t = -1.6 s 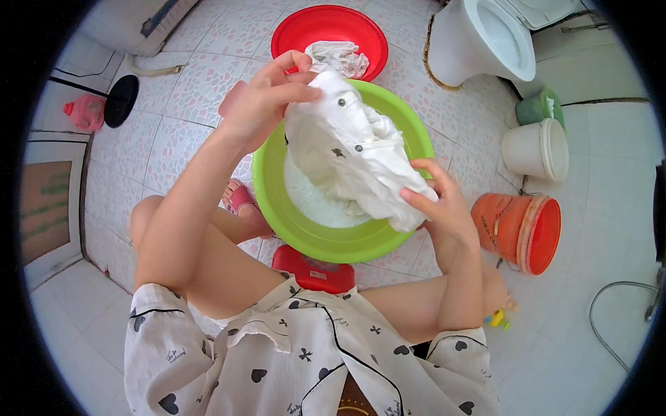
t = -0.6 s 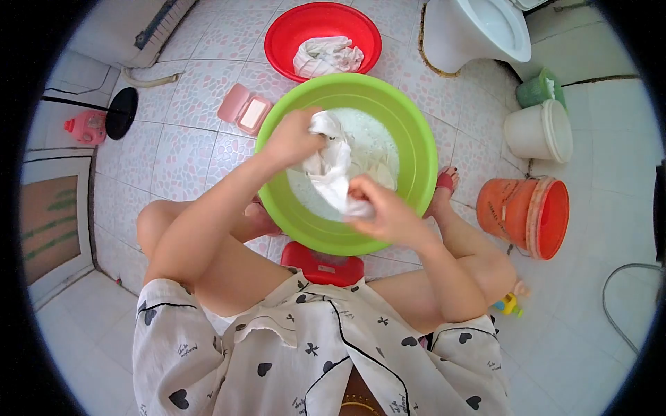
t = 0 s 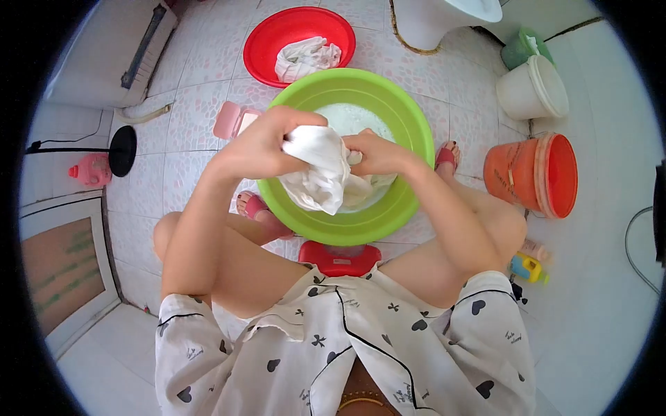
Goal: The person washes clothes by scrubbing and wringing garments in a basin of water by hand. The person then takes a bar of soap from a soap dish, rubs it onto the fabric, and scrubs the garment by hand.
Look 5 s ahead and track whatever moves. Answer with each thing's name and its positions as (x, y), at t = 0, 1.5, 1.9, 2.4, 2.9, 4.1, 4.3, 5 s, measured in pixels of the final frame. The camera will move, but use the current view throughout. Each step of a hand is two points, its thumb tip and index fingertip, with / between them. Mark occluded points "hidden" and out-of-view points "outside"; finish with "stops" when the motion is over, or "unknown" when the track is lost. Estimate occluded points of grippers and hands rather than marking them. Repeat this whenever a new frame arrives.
white shorts: (323, 168) (303, 125) (314, 119) (325, 135) (336, 121) (335, 122) (334, 126) (344, 152)
left hand: (305, 167)/(317, 151) (193, 101)/(196, 85) (193, 86)/(198, 73) (204, 90)/(226, 97) (270, 85)/(266, 86) (335, 145)/(329, 134) (351, 179)/(339, 170) (340, 175)/(344, 161)
right hand: (350, 174)/(335, 157) (423, 106)/(425, 95) (447, 46)/(441, 52) (476, 62)/(469, 67) (406, 71)/(409, 74) (380, 69)/(379, 78) (378, 59)/(373, 70) (354, 122)/(342, 99)

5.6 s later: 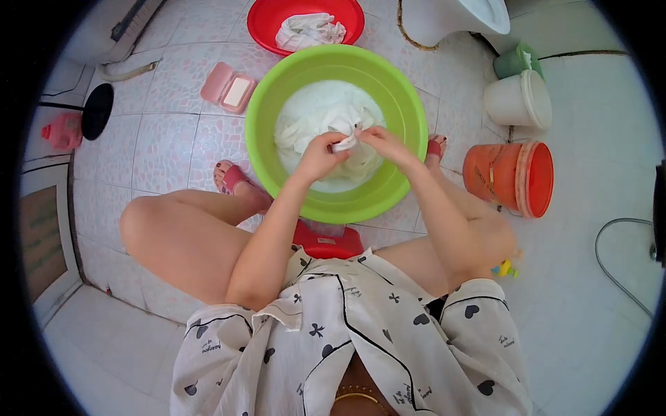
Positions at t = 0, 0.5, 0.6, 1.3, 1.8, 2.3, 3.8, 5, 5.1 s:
white shorts: (338, 140) (349, 142) (348, 140) (389, 122) (325, 142) (320, 140) (324, 161) stops
white bar of soap: (237, 92) (237, 92) (237, 92) (237, 92) (237, 92) (237, 92) (237, 92) (236, 81) (233, 78)
left hand: (348, 157)/(350, 144) (336, 155)/(338, 146) (326, 147)/(329, 138) (366, 120)/(371, 91) (305, 116)/(310, 104) (288, 129)/(299, 122) (221, 96)/(221, 91) (247, 93)/(232, 81) (245, 91)/(230, 81)
right hand: (358, 133)/(362, 136) (372, 125)/(369, 126) (374, 125)/(373, 127) (510, 80)/(499, 76) (330, 114)/(332, 88) (314, 167)/(308, 155) (267, 78)/(265, 68) (240, 78)/(241, 73) (240, 74)/(241, 69)

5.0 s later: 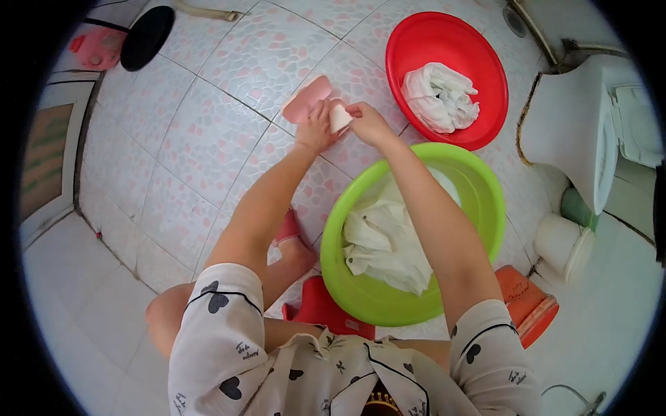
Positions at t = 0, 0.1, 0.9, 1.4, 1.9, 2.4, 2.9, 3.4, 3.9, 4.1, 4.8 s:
white shorts: (385, 241) (385, 241) (385, 241) (391, 225) (390, 232) (387, 228) (408, 244) (407, 262) (405, 284) (398, 283) (401, 270)
white bar of soap: (339, 118) (339, 117) (450, 254) (450, 256) (428, 204) (433, 203) (417, 264) (437, 320) (411, 323) (424, 312) (410, 314)
left hand: (342, 132)/(331, 104) (342, 131)/(329, 105) (437, 263)/(436, 233) (362, 244)/(365, 235) (382, 229)/(391, 230) (376, 227)/(375, 213) (402, 253)/(407, 247) (424, 289)/(428, 274) (417, 310)/(434, 291) (421, 298)/(438, 281) (405, 280)/(421, 275)
right hand: (348, 120)/(349, 108) (353, 122)/(354, 108) (445, 251)/(444, 233) (439, 256)/(442, 250) (424, 208)/(440, 201) (427, 208)/(441, 202) (402, 269)/(416, 255) (426, 327)/(433, 305) (403, 326)/(426, 312) (416, 311)/(435, 297) (403, 319)/(416, 306)

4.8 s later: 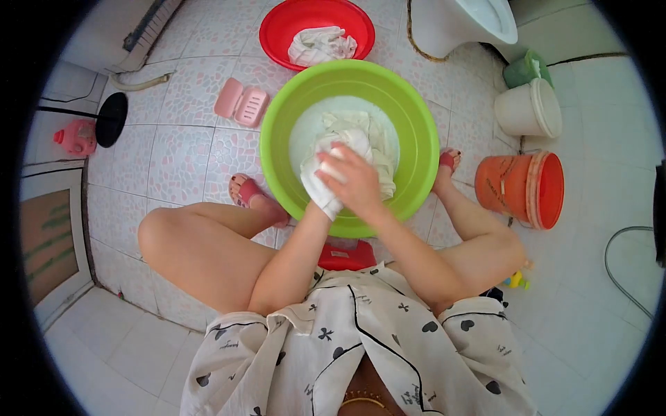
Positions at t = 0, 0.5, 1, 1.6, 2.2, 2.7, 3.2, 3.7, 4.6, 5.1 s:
white shorts: (338, 164) (339, 163) (341, 167) (343, 161) (345, 157) (341, 166) (352, 160) (349, 158) (340, 159) (330, 153)
white bar of soap: (332, 164) (330, 167) (365, 129) (332, 158) (323, 172) (363, 129) (310, 176) (332, 166) (333, 165) (375, 171)
left hand: (329, 155)/(341, 146) (354, 151)/(359, 138) (377, 161)/(372, 147) (362, 152)/(360, 143) (362, 153)/(360, 146) (376, 159)/(371, 147) (360, 155)/(357, 148) (368, 155)/(364, 149) (358, 147)/(357, 147) (343, 129)/(337, 131)
right hand: (327, 170)/(329, 151) (320, 176)/(321, 158) (356, 127)/(361, 117) (322, 168)/(324, 151) (313, 182)/(313, 165) (353, 128)/(358, 117) (301, 188)/(300, 174) (321, 178)/(320, 163) (322, 171)/(325, 155) (369, 160)/(376, 149)

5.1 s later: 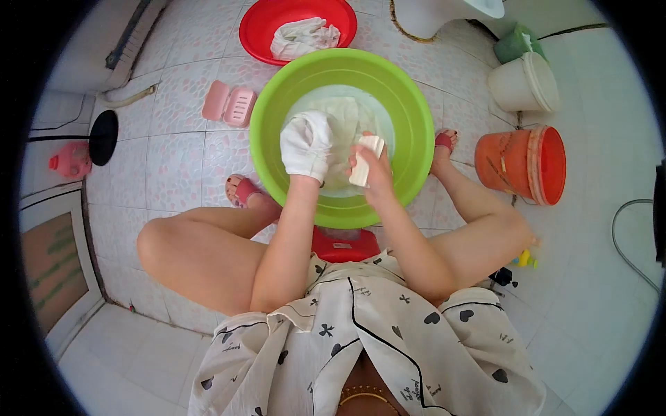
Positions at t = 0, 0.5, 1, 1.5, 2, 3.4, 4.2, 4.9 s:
white shorts: (317, 146) (324, 145) (325, 158) (325, 165) (335, 160) (336, 157) (328, 160) (324, 150)
white bar of soap: (366, 159) (348, 164) (321, 170) (331, 143) (327, 161) (321, 163) (355, 130) (388, 139)
left hand: (329, 119)/(324, 122) (297, 125)/(305, 118) (323, 138)/(336, 133) (328, 143)/(340, 135) (324, 144)/(334, 136) (324, 143)/(334, 134) (336, 140)/(341, 135) (327, 131)/(330, 128)
right hand: (358, 148)/(366, 136) (332, 171)/(345, 152) (306, 181)/(320, 152) (322, 145)/(322, 121) (315, 174)/(312, 157) (310, 175)/(309, 160) (341, 121)/(343, 122) (369, 145)/(369, 139)

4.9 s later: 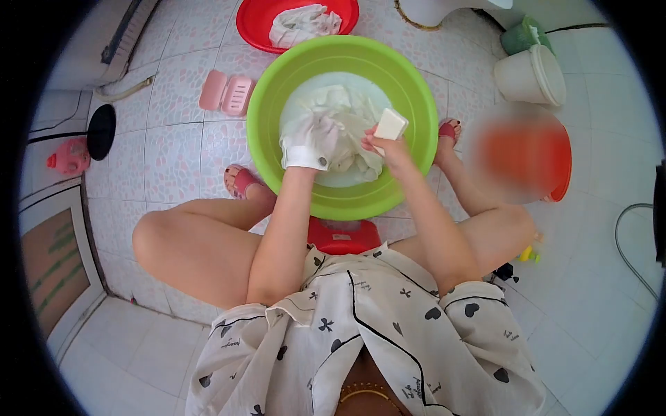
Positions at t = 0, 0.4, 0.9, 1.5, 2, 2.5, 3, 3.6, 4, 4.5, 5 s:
white shorts: (323, 140) (322, 145) (323, 147) (337, 154) (327, 156) (341, 156) (346, 154) (341, 154) (341, 154) (337, 150) (337, 157)
white bar of soap: (389, 129) (382, 143) (363, 144) hidden hidden (391, 126) (391, 126) (391, 126) (379, 115) (385, 119) (446, 108)
crumpled off-white garment: hidden hidden hidden hidden hidden (363, 109) (363, 109) (363, 109) (363, 109) (369, 116) (404, 116)
left hand: (326, 120)/(330, 117) (309, 124)/(312, 121) (302, 131)/(310, 122) (324, 137)/(344, 128) (308, 137)/(326, 134) (299, 139)/(318, 138) (318, 142)/(331, 138) (318, 143)/(327, 140) (314, 146)/(317, 149) (303, 138)/(308, 143) (300, 142)/(305, 142)
right hand: (369, 135)/(370, 129) (374, 156)/(375, 154) (381, 151)/(386, 144) (332, 127)/(332, 120) (358, 129)/(353, 133) (323, 143)/(327, 138) (325, 136)/(334, 143) (355, 121)/(360, 120) (376, 126)/(391, 107) (378, 129)/(374, 122) (428, 121)/(421, 103)

